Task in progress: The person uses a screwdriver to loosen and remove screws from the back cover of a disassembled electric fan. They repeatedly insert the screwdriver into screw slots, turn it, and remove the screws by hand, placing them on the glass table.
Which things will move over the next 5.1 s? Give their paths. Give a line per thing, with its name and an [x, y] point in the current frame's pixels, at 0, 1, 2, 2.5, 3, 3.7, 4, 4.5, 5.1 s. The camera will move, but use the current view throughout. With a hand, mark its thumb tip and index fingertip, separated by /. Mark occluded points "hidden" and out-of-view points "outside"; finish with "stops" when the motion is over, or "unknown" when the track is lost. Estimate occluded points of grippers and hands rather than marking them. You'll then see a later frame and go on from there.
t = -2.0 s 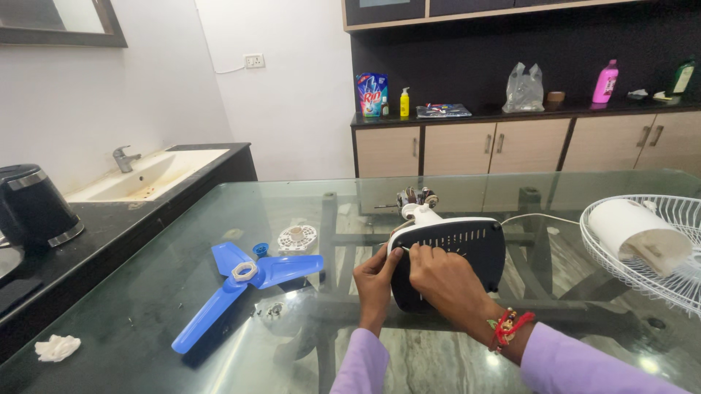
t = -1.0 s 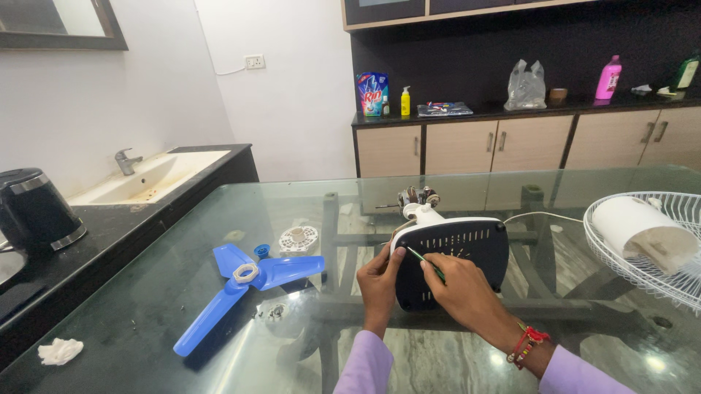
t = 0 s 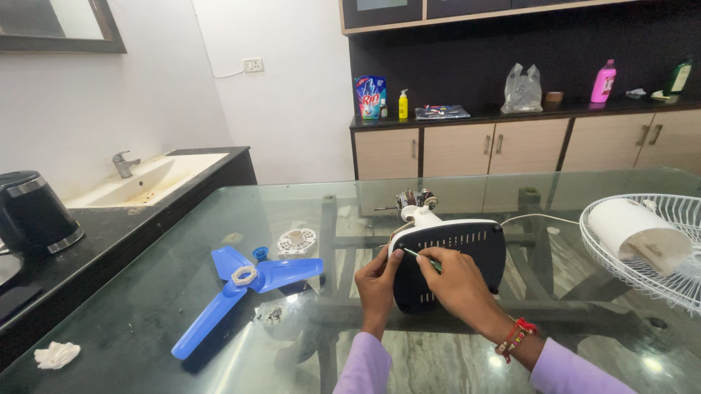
green-handled screwdriver: [428, 260] [416, 260] [407, 258] [429, 271] [428, 267] [417, 255] [411, 255] [478, 259] [547, 264]
right hand: [421, 258]/[424, 257] [425, 259]/[415, 270] [413, 267]/[427, 271] [427, 262]/[420, 266] [427, 258]/[413, 268] [421, 255]/[415, 270] [427, 275]/[429, 270] [427, 272]/[430, 260] [541, 264]/[537, 260]

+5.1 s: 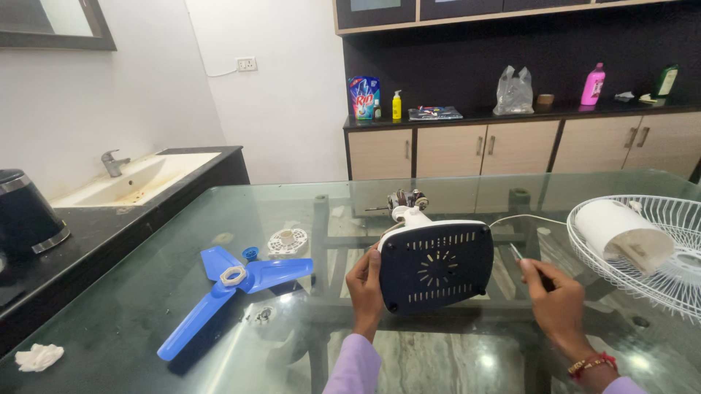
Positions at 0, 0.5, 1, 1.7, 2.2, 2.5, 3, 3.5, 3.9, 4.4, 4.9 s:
green-handled screwdriver: [526, 265] [541, 298] [549, 296] [578, 312] [578, 312] [578, 312] [578, 312] [579, 327] [543, 301] [531, 270] [527, 250]
white fan body with black base: [433, 255] [434, 254] [434, 254] [440, 254] [411, 260] stops
left hand: [375, 252]/[381, 242] [340, 255]/[357, 265] [355, 258]/[341, 250] [395, 258]/[385, 238] [351, 260]/[350, 245] [354, 259]/[353, 244] [346, 265]/[329, 255] [444, 251]/[440, 224] [454, 260]/[455, 230] [452, 257]/[453, 224] [451, 256]/[456, 229]
right hand: [525, 265]/[521, 260] [535, 303]/[540, 299] [526, 294]/[527, 284] [487, 267]/[496, 246] [462, 289]/[474, 260] [470, 283]/[479, 259] [555, 265]/[554, 248] [547, 310]/[566, 298] [530, 303]/[540, 300] [505, 261]/[515, 259] [515, 261]/[515, 243]

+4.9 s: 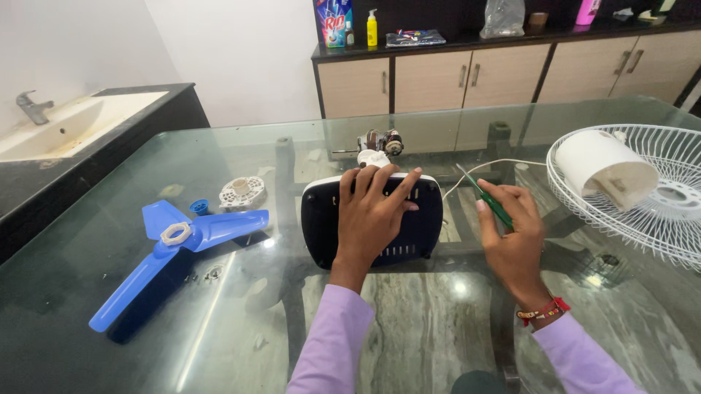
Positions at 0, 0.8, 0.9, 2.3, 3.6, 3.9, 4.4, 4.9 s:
green-handled screwdriver: [487, 200] [463, 214] [461, 214] [441, 209] [456, 225] [456, 231] [440, 209] [459, 239]
right hand: [482, 203]/[483, 183] [457, 219]/[467, 208] [454, 219]/[464, 206] [452, 212]/[460, 203] [454, 207]/[438, 215] [449, 202]/[434, 206] [451, 212]/[446, 197] [445, 211]/[430, 223]

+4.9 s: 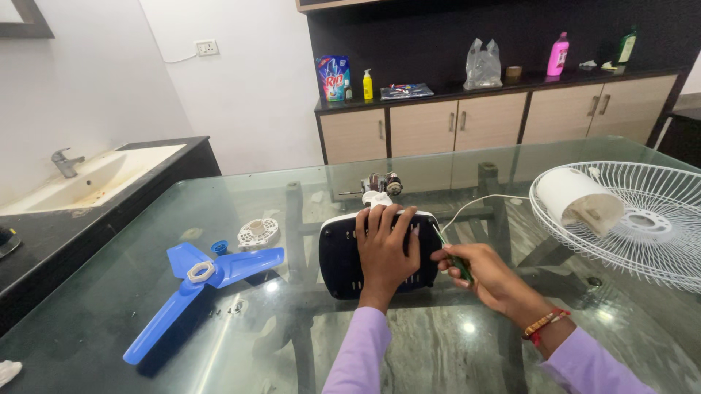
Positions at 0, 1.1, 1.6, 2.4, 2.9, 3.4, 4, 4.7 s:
green-handled screwdriver: [456, 260] [451, 242] [453, 252] [452, 244] [449, 243] [451, 244] [455, 244] [444, 243]
right hand: [446, 244]/[433, 256] [443, 237]/[447, 239] [449, 239]/[438, 247] [445, 249]/[448, 242] [447, 244]/[438, 251] [446, 244]/[445, 258] [446, 242]/[450, 246] [440, 243]/[431, 252]

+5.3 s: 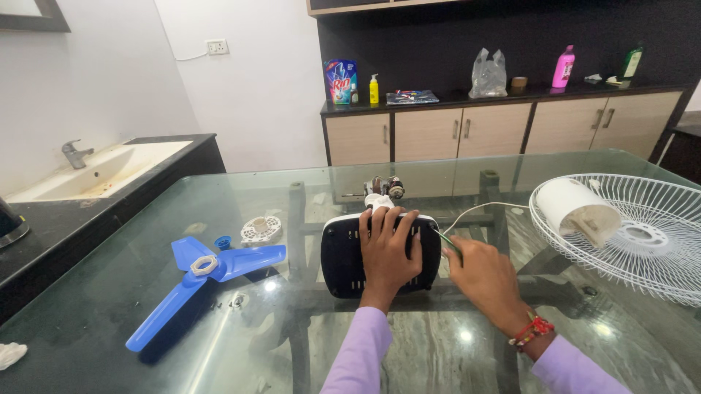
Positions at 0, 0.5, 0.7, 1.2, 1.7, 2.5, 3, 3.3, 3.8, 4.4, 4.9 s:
left hand: [416, 235]/[415, 213] [416, 236]/[416, 214] [417, 236]/[415, 214] [422, 238]/[420, 215] [422, 238]/[418, 216] [427, 245]/[420, 217] [422, 242]/[417, 216] [420, 241]/[418, 217] [431, 233]/[417, 218] stops
right hand: [448, 251]/[452, 241] [451, 251]/[447, 258] [449, 248]/[447, 250] [451, 246]/[457, 250] [452, 242]/[457, 256] [447, 248]/[447, 250] [447, 248]/[452, 243] [460, 255]/[460, 258] [458, 253]/[458, 251] [454, 253]/[452, 246] [452, 252]/[455, 253]

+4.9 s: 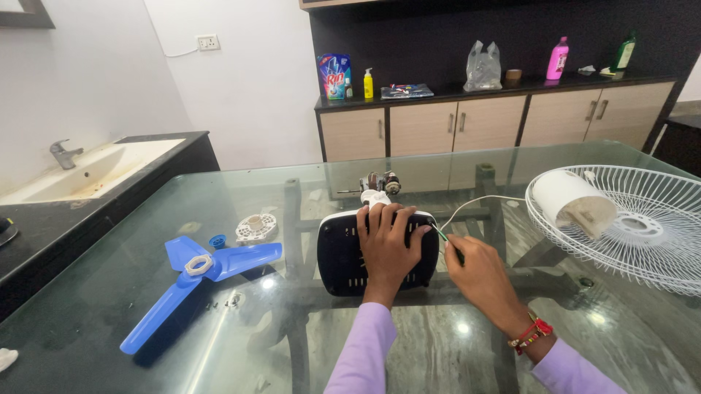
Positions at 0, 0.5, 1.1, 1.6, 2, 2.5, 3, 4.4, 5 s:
green-handled screwdriver: [451, 244] [442, 229] [453, 248] [444, 242] [444, 242] [443, 232] [455, 254] [456, 255] [447, 237]
right hand: [448, 245]/[451, 246] [455, 245]/[449, 225] [443, 247]/[441, 255] [440, 244]/[431, 253] [439, 242]/[430, 250] [447, 245]/[447, 228] [451, 239]/[443, 249] [445, 238]/[437, 242] [441, 239]/[444, 229]

